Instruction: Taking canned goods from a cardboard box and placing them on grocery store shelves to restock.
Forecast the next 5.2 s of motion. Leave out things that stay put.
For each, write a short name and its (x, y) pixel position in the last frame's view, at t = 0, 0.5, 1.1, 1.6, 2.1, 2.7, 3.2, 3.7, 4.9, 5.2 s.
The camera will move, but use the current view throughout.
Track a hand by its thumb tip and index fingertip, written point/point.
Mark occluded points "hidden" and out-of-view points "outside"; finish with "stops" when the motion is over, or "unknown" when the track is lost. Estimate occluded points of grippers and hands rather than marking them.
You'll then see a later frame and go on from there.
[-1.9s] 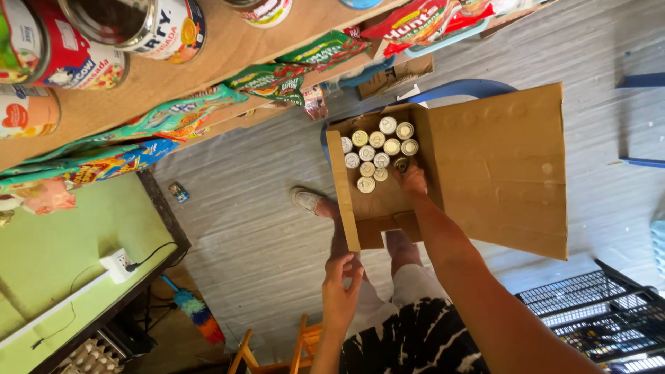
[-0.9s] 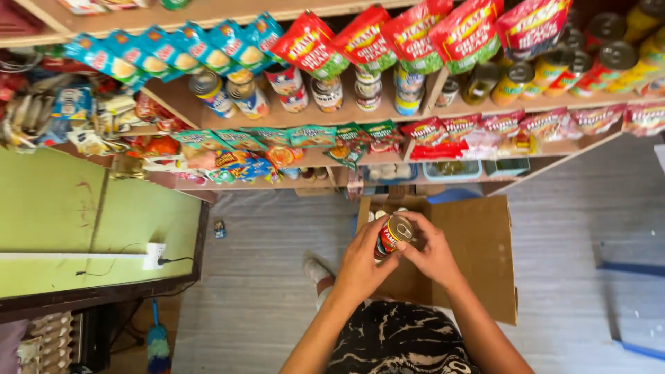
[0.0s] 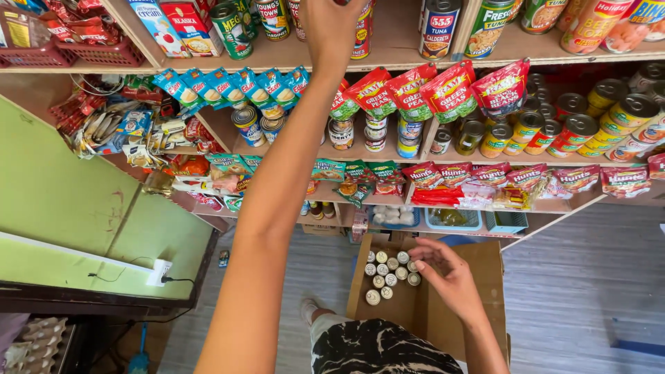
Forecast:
red Family's sardine can: (359, 6) (363, 8) hidden hidden hidden hidden hidden hidden outside outside
orange-labelled can: (414, 278) (414, 278) (414, 278) (414, 278) (414, 278) (410, 280) (408, 291) (399, 277) outside outside
left hand: outside outside (378, 20)/(347, 2) (403, 233)/(394, 210) (380, 288)/(375, 274) (376, 289)/(371, 279) (364, 298)/(360, 289) (371, 271)/(368, 249) (412, 254)/(407, 234) (399, 246)/(394, 228)
right hand: (417, 264)/(417, 242) (416, 265)/(415, 243) (412, 263)/(410, 242) (413, 263)/(412, 250) (401, 290)/(404, 286) (404, 260)/(409, 272) (407, 272)/(409, 283) (400, 278)/(409, 260) outside outside

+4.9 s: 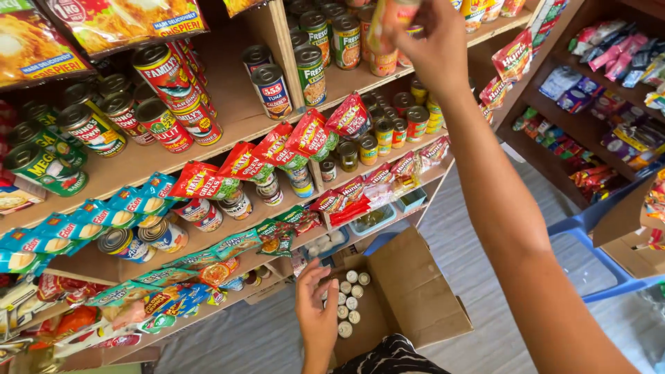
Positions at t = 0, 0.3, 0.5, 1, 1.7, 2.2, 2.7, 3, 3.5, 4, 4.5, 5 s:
orange-labelled can: (393, 23) outside outside outside (373, 3) hidden hidden hidden hidden hidden hidden hidden
green Young's Town sardine can: (323, 299) (323, 299) (323, 299) (323, 299) (323, 299) (323, 299) (323, 299) (323, 299) (323, 299) (337, 300) (361, 298) (340, 282)
left hand: (336, 283)/(323, 270) (324, 282)/(311, 270) (322, 282)/(309, 269) (319, 278)/(308, 266) (320, 280)/(311, 268) (328, 286)/(317, 273) (334, 310)/(325, 297) (334, 317)/(326, 305) (324, 326)/(317, 316) (314, 339)/(307, 329) (338, 310)/(324, 286) (345, 293)/(323, 268)
right hand: (392, 32)/(403, 13) (378, 3)/outside outside outside (370, 0)/outside (404, 158)/(413, 135) (356, 323)/(352, 309) (348, 319)/(347, 306) (329, 303)/(334, 293) (329, 296)/(338, 284) (364, 293)/(368, 279) (338, 287)/(339, 263)

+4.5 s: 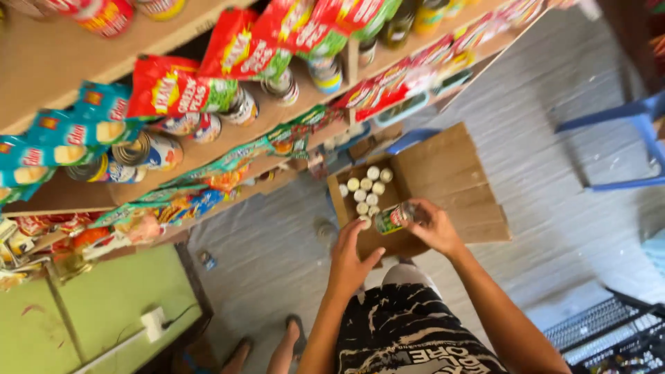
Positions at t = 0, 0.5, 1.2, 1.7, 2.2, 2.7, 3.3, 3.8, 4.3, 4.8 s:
green Young's Town sardine can: (394, 218) (387, 230) (343, 237) (169, 230) (60, 156) outside outside outside outside hidden
left hand: (380, 250)/(364, 223) (402, 248)/(374, 217) (352, 264)/(309, 216) (200, 238)/(112, 214) unknown
right hand: (406, 223)/(410, 205) (390, 237)/(391, 203) (356, 238)/(348, 207) (323, 245)/(310, 220) (330, 247)/(316, 225) (331, 249)/(320, 227) (327, 254)/(315, 235) (330, 255)/(317, 237) (334, 254)/(322, 235) (373, 229)/(367, 213)

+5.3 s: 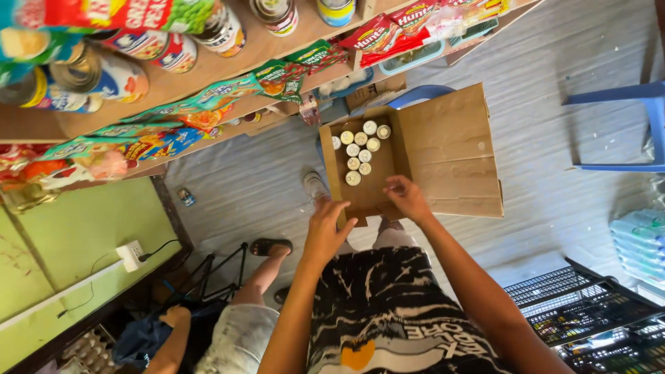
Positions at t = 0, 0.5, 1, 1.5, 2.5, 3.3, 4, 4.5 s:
green and yellow Young's Town sardine can: (335, 142) (335, 142) (338, 137) (369, 158) (391, 211) (223, 243) hidden hidden
left hand: (354, 219)/(347, 201) (343, 215)/(337, 201) (332, 225)/(324, 214) (336, 220)/(330, 206) (404, 223)/(380, 191) (270, 237)/(196, 202) unknown
right hand: (384, 190)/(387, 180) (340, 166)/(343, 150) (343, 155)/(332, 131) (372, 163)/(388, 151) (409, 212)/(410, 174) (340, 244)/(339, 195) (346, 232)/(339, 196) (338, 233)/(332, 198)

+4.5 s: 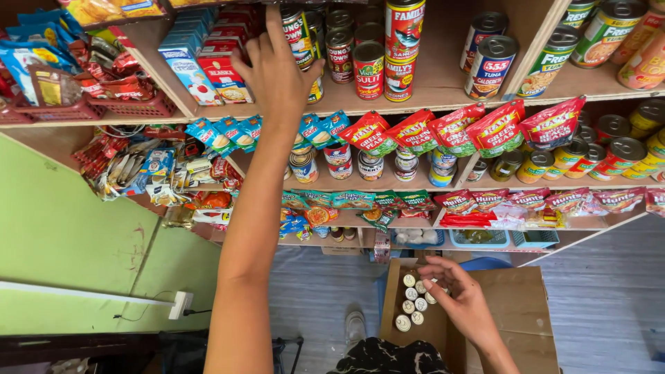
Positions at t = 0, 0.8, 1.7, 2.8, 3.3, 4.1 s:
green and yellow Young's Town sardine can: (296, 37) (284, 48) stops
red Family's sardine can: (408, 306) (408, 306) (408, 306) (409, 306) (422, 299) (410, 266)
left hand: (321, 62)/(271, 5) (338, 109)/(285, 61) (420, 329)/(418, 307) (391, 327)/(387, 313) (411, 304)/(407, 276) (412, 284)/(402, 247)
right hand: (427, 284)/(428, 259) (439, 291)/(439, 269) (428, 327)/(432, 319) (406, 294)/(421, 302) (436, 303)/(443, 292) (415, 280)/(420, 252)

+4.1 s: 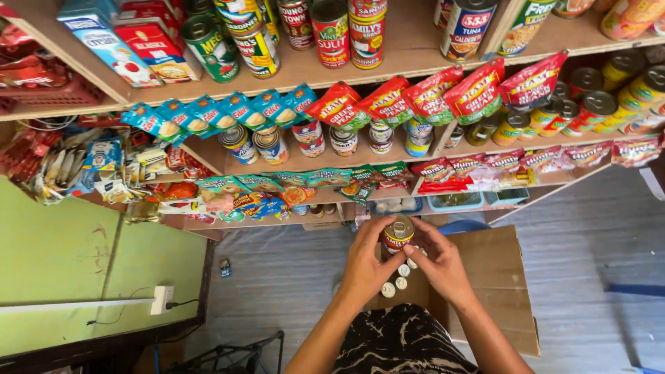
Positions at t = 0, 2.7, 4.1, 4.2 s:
right hand: (407, 249)/(409, 221) (399, 274)/(398, 250) (415, 277)/(416, 261) (415, 277)/(416, 262)

